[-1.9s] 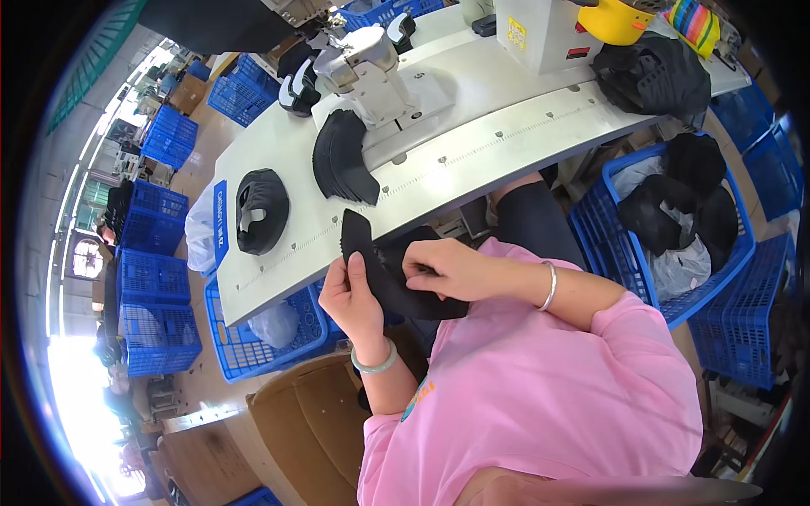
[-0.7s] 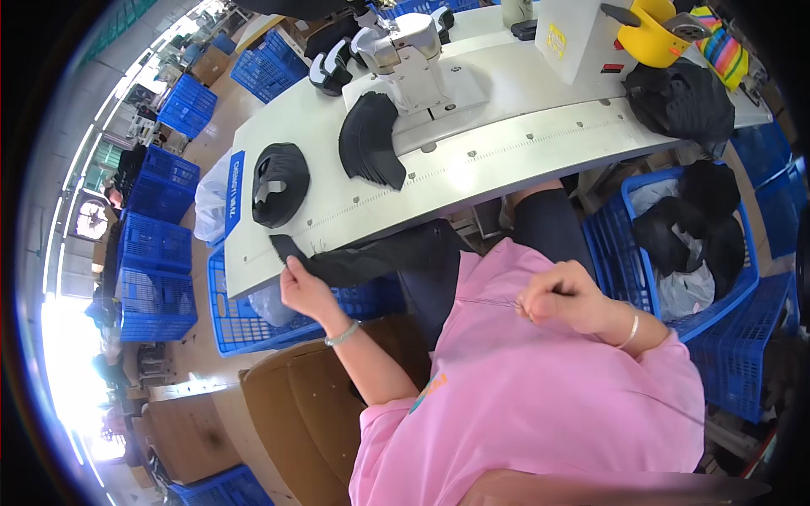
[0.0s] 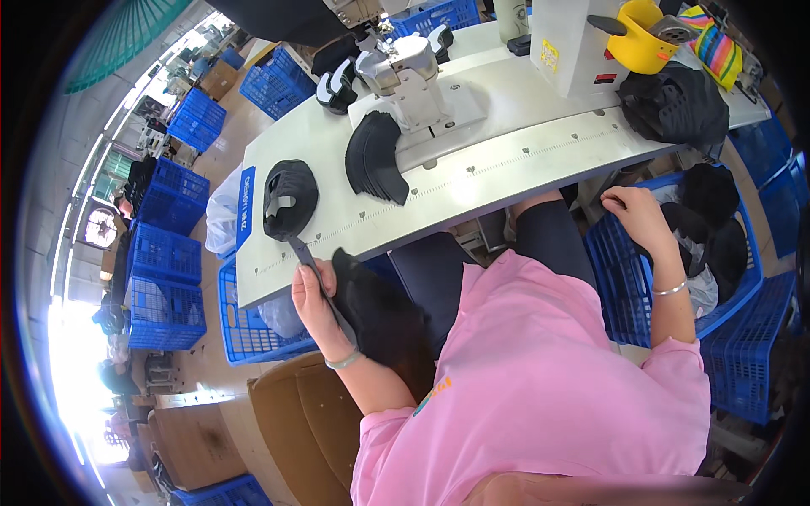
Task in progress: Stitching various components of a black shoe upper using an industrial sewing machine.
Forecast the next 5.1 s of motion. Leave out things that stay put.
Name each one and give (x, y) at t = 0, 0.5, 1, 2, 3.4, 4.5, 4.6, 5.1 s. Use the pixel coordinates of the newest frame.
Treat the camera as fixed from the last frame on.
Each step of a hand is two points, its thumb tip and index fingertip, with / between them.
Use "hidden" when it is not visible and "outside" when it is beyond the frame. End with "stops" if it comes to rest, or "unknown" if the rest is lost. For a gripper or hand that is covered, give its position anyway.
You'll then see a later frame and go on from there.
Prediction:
black shoe upper: (380, 316) (461, 290) (533, 237) (495, 258) (479, 248) (477, 239) (473, 247) (478, 242)
curved black fabric strip: (313, 271) (408, 251) (315, 219) (403, 171) stops
left hand: (302, 265)/(325, 270) (396, 229)/(416, 241) (288, 190)/(291, 191) (456, 214)/(474, 206) (439, 204)/(455, 198) (438, 209)/(451, 200) (441, 213)/(452, 202) (404, 221)/(426, 191)
right hand: (608, 202)/(609, 198) (453, 273)/(451, 229) (530, 208)/(540, 207) (495, 225)/(489, 210) (472, 228)/(484, 223) (485, 226)/(496, 219) (473, 230)/(485, 221) (530, 187)/(536, 178)

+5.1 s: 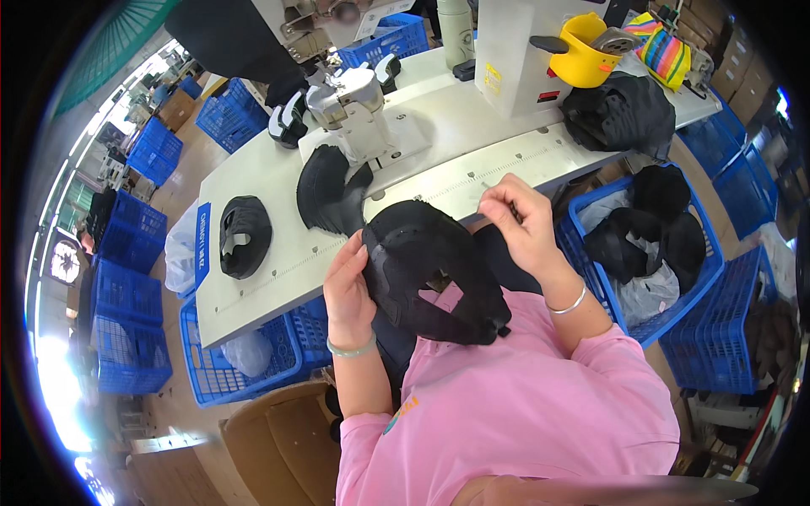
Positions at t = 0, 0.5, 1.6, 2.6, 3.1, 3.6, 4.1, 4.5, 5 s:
black shoe upper: (430, 268) (426, 272) (428, 273) (410, 263) (436, 274) (432, 277) stops
green thread snips: hidden hidden hidden (521, 170) (500, 165) stops
left hand: (358, 252)/(377, 222) (363, 246)/(390, 222) (357, 249)/(388, 223) (364, 235)/(373, 229) (378, 285)/(378, 262) (403, 282)/(391, 277) (372, 281)/(362, 270) (376, 279)/(373, 279) (386, 291)/(370, 276)
right hand: (478, 210)/(483, 201) (463, 206)/(468, 206) (551, 195)/(558, 201) (466, 152)/(471, 126) (447, 214)/(431, 215) (456, 222)/(430, 218) (461, 228)/(435, 223) (462, 230)/(437, 223) (469, 221)/(442, 217)

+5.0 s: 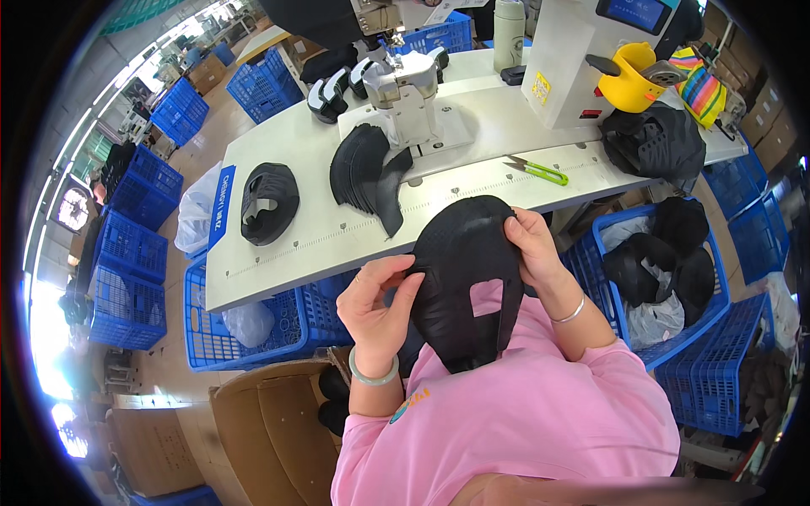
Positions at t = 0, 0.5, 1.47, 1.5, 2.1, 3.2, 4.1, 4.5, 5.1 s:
black shoe upper: (466, 273) (447, 275) (463, 281) (463, 280) (455, 282) (460, 301) stops
left hand: (416, 276)/(404, 258) (367, 247)/(366, 247) (406, 243)/(413, 223) (405, 243)/(412, 224) (389, 245)/(418, 225) (427, 278)/(448, 261) (419, 283)/(442, 248) (416, 284)/(438, 251) (414, 276)/(438, 246)
right hand: (508, 219)/(480, 211) (482, 236)/(461, 228) (500, 239)/(495, 243) (500, 238)/(495, 242) (497, 261)/(497, 245) (469, 252)/(475, 261) (463, 253)/(473, 263) (460, 256)/(472, 265) (455, 255)/(462, 263)

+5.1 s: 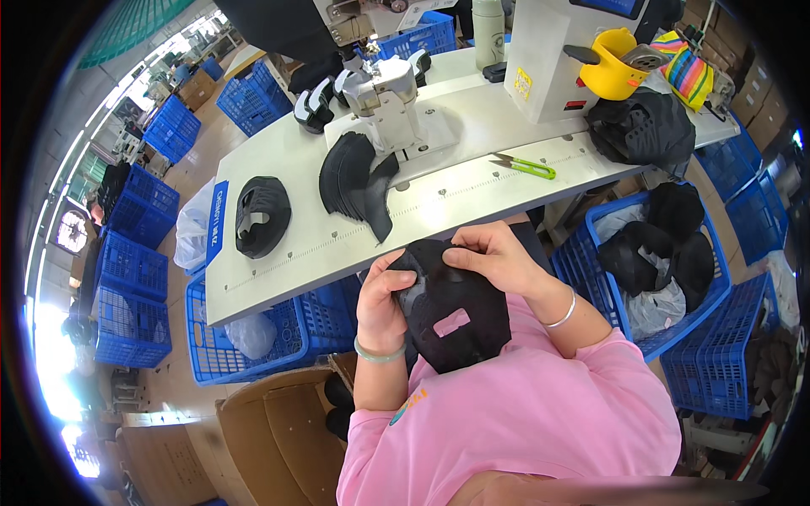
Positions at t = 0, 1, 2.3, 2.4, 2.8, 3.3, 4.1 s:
black shoe upper: (451, 305) (446, 291) (426, 283) (419, 281) (457, 203) (402, 109) (410, 112)
curved black fabric strip: hidden hidden hidden hidden hidden (347, 176) (370, 116)
left hand: (402, 281)/(425, 250) (385, 251)/(405, 241) (370, 247)/(384, 234) (366, 244)/(381, 231) (328, 178)/(326, 177) (334, 149)/(319, 128) (377, 128)/(377, 102)
right hand: (443, 257)/(451, 265) (450, 236)/(449, 251) (439, 292)/(445, 210) (439, 293)/(436, 218) (498, 181)/(464, 157) (423, 115)/(406, 99) (427, 119)/(409, 104)

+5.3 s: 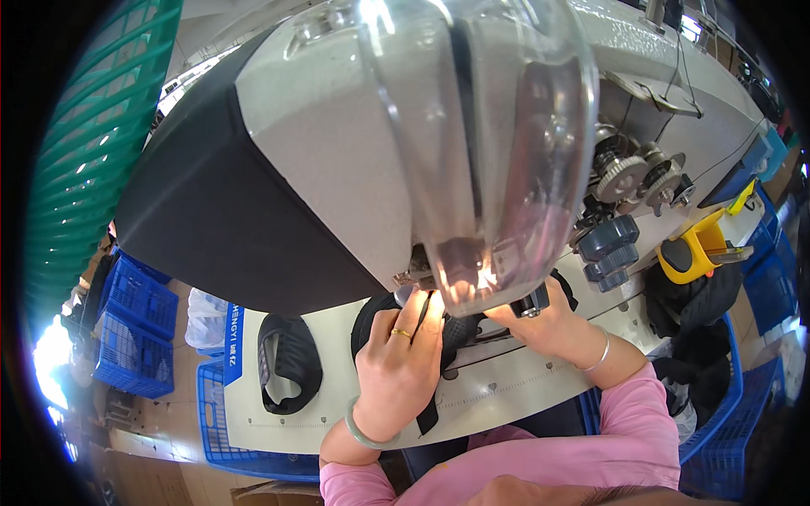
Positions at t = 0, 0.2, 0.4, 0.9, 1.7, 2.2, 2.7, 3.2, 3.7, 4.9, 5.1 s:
black shoe upper: (466, 326) (468, 326) (466, 324) (474, 332) (481, 302) (476, 330) (475, 329) (475, 326) (477, 323) (477, 306) (482, 302)
curved black fabric strip: (425, 316) (428, 317) (418, 316) (421, 317) (416, 306) (424, 300) (424, 298) (436, 360) (440, 367) (441, 354) (459, 351)
left hand: (429, 328)/(438, 299) (430, 328)/(437, 299) (425, 327)/(433, 300) (424, 328)/(432, 307) (424, 320)/(429, 294) (421, 319)/(430, 301) (425, 319)/(428, 301) (425, 312)/(427, 300) (426, 314)/(430, 301) (396, 338)/(429, 305) (408, 339)/(434, 307)
right hand: (495, 311)/(478, 299) (497, 309)/(477, 298) (498, 314)/(476, 306) (488, 310)/(470, 301) (480, 338)/(463, 302) (475, 324)/(461, 290) (478, 319)/(459, 285) (475, 316)/(478, 302) (480, 310)/(493, 305) (487, 289)/(503, 277) (491, 288)/(500, 272)

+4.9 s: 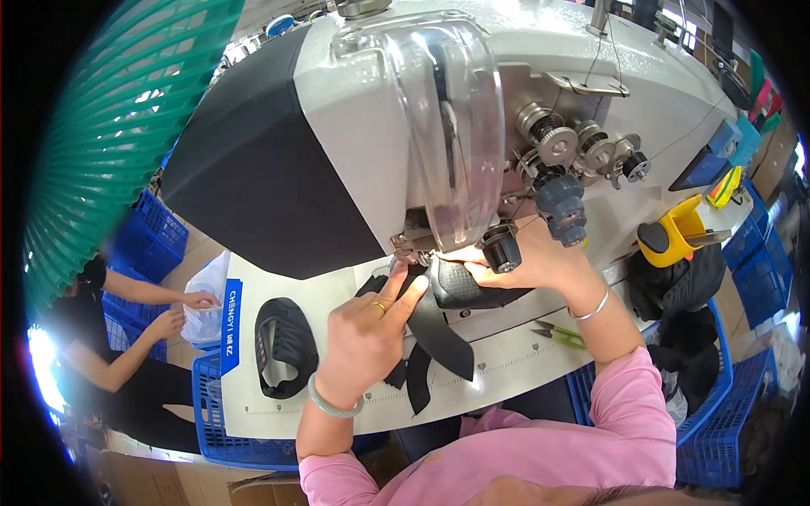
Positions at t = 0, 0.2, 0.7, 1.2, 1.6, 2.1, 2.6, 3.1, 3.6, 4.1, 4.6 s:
black shoe upper: (466, 286) (470, 282) (475, 308) (474, 296) (476, 291) (477, 281) (478, 282) (471, 289) (482, 296) (484, 296) (471, 280)
curved black fabric strip: (433, 331) (450, 328) (430, 282) (449, 328) (454, 324) (456, 320) (459, 312) (458, 320) (463, 314) (464, 313) (461, 305)
green thread snips: (562, 335) (562, 335) hidden hidden hidden hidden (554, 334) (602, 292) stops
left hand: (390, 317)/(421, 285) (402, 318)/(426, 286) (398, 293)/(405, 273) (397, 312)/(418, 288) (410, 311)/(419, 287) (409, 302)/(423, 278) (408, 305)/(425, 281) (410, 308)/(427, 284) (415, 305)/(429, 284) (417, 304)/(431, 282) (413, 301)/(422, 284)
right hand: (475, 270)/(490, 260) (478, 270)/(487, 255) (480, 307)/(451, 290) (469, 317)/(457, 303) (471, 310)/(460, 296) (472, 309)/(456, 293) (555, 353)/(559, 348) (506, 304)/(489, 276) (484, 311)/(462, 292) (476, 312)/(463, 288) (477, 299)/(452, 286)

